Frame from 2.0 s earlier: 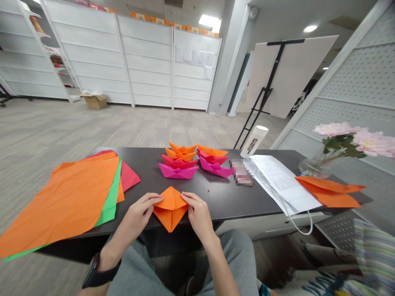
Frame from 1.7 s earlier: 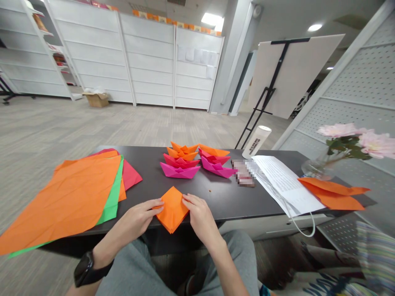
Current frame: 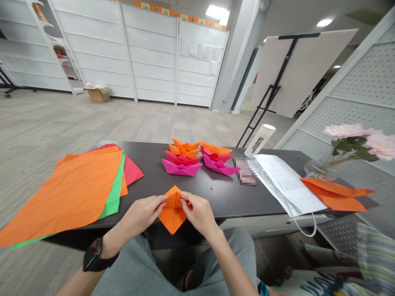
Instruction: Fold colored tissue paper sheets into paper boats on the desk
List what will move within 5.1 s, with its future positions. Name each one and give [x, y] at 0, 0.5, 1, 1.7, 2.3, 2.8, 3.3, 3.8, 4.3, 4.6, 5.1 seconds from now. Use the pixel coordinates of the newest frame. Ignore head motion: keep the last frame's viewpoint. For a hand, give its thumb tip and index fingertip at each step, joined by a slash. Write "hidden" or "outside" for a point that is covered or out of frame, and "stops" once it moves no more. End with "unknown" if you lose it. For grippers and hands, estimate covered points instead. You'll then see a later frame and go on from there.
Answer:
orange folded paper boat: [173, 209] [174, 207] [175, 207] [171, 215] [165, 216] [177, 212] [179, 202] [181, 198] [178, 203] stops
left hand: [162, 205]/[168, 200] [168, 211]/[174, 201] [165, 226]/[171, 201] [155, 222]/[161, 216] [165, 236]/[166, 236] [163, 224]/[171, 213] [168, 202]/[170, 198] [172, 222]/[182, 207] [158, 224]/[167, 207] [159, 219]/[160, 202] [167, 206]/[170, 200]
right hand: [183, 201]/[178, 193] [180, 197]/[177, 198] [184, 218]/[181, 200] [197, 226]/[191, 207] [180, 231]/[173, 217] [194, 224]/[182, 208] [189, 201]/[186, 194] [181, 224]/[178, 205] [195, 226]/[189, 208] [196, 222]/[189, 208] [189, 212]/[183, 205]

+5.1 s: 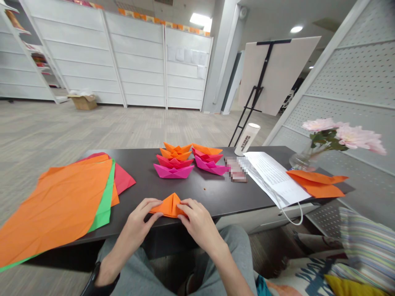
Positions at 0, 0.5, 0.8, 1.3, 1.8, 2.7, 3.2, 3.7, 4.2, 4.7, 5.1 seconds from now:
orange folded paper boat: [170, 207] [169, 191] [173, 195] [175, 203] [175, 206] [174, 210] [175, 211] [174, 207] [173, 201] [170, 196] [171, 193]
left hand: [160, 210]/[163, 204] [170, 197]/[163, 190] [168, 197]/[169, 195] [162, 203]/[169, 199] [158, 221]/[175, 213] [164, 224]/[169, 216] [167, 222]/[171, 219] [167, 203]/[165, 198] [170, 199]/[169, 192] [170, 198]/[164, 189] [171, 203]/[167, 198]
right hand: [182, 214]/[176, 208] [177, 207]/[171, 204] [180, 203]/[179, 191] [190, 201]/[181, 195] [187, 213]/[174, 203] [181, 221]/[175, 212] [181, 223]/[175, 216] [182, 197]/[179, 191] [181, 192]/[178, 192] [177, 191]/[174, 187] [170, 200]/[173, 188]

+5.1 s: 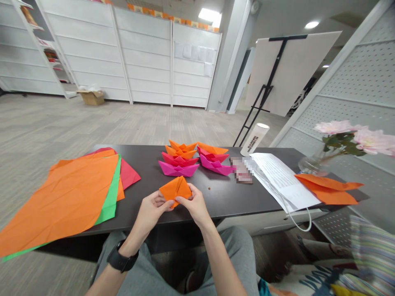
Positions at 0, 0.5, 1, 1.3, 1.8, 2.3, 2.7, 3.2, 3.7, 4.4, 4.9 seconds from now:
orange folded paper boat: [176, 191] [174, 191] [175, 195] [173, 196] [171, 197] [167, 201] [170, 201] [171, 192] [173, 199] [171, 197] [174, 196]
left hand: [176, 201]/[172, 195] [176, 204]/[170, 196] [169, 188]/[168, 187] [168, 189]/[167, 189] [166, 190]/[165, 189] [163, 190]/[164, 193] [165, 192]/[167, 192] [163, 183]/[160, 179] [162, 189]/[160, 189] [159, 190]/[155, 188] [161, 190]/[155, 190]
right hand: [175, 198]/[178, 186] [177, 194]/[175, 192] [184, 188]/[175, 188] [184, 188]/[177, 188] [183, 190]/[177, 191] [180, 192]/[175, 192] [183, 190]/[176, 190] [188, 184]/[182, 184] [188, 190]/[185, 190] [186, 192]/[184, 191] [190, 191]/[188, 191]

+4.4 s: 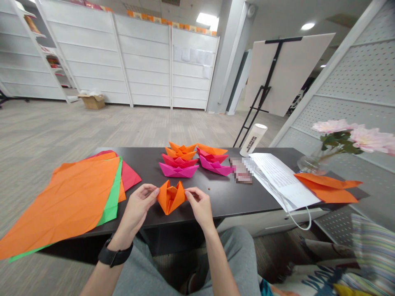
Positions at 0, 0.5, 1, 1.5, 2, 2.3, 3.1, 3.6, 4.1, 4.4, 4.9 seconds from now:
orange folded paper boat: [171, 197] [175, 197] [178, 192] [176, 199] [178, 203] [178, 201] [181, 197] [181, 195] [181, 196] [182, 195] [199, 193]
left hand: [160, 191]/[155, 189] [161, 191]/[155, 191] [165, 194]/[158, 187] [169, 199]/[165, 192] [171, 203]/[171, 196] [169, 202]/[165, 197] [170, 201]/[165, 193] [168, 198]/[163, 191] [177, 200]/[173, 195] [175, 195]/[174, 196] [186, 191]/[186, 190]
right hand: [186, 192]/[184, 191] [190, 191]/[188, 191] [196, 188]/[194, 189] [188, 203]/[174, 194] [182, 193]/[175, 191] [187, 191]/[182, 190] [200, 191]/[204, 185] [194, 193]/[192, 192] [182, 200]/[183, 193] [191, 196]/[191, 193] [215, 192]/[212, 189]

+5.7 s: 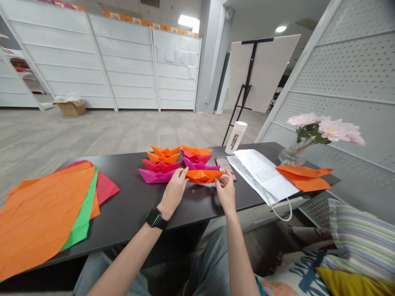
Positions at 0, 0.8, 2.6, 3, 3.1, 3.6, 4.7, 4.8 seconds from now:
orange tissue paper sheet: [42, 215] [42, 215] hidden hidden hidden [68, 265] [140, 218] [141, 214]
left hand: [187, 178]/[190, 168] [188, 181]/[194, 178] unknown
right hand: [216, 179]/[223, 169] [216, 182]/[218, 172] [218, 184]/[217, 179] [217, 184]/[216, 180] [217, 185]/[215, 180] [171, 230]/[165, 208] [164, 229]/[167, 216] [164, 228]/[172, 207]

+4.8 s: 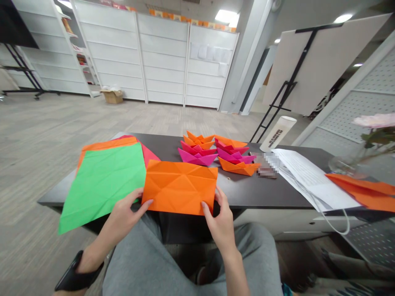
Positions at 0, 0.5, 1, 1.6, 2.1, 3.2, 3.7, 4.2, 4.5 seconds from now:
orange tissue paper sheet: [180, 188] [178, 190] [180, 189] [178, 201] [177, 190] [181, 188] stops
left hand: [151, 200]/[150, 192] [165, 219]/[175, 200] [162, 219]/[178, 201] [156, 216]/[167, 212] [160, 200]/[153, 179] [158, 214]/[169, 201] [166, 208]/[164, 191] [164, 205]/[163, 190] [164, 205]/[158, 192]
right hand: [206, 203]/[215, 186] [203, 206]/[194, 196] [206, 214]/[199, 197] [207, 230]/[202, 204] [196, 195]/[197, 182] [205, 213]/[196, 197] [206, 211]/[198, 198] stops

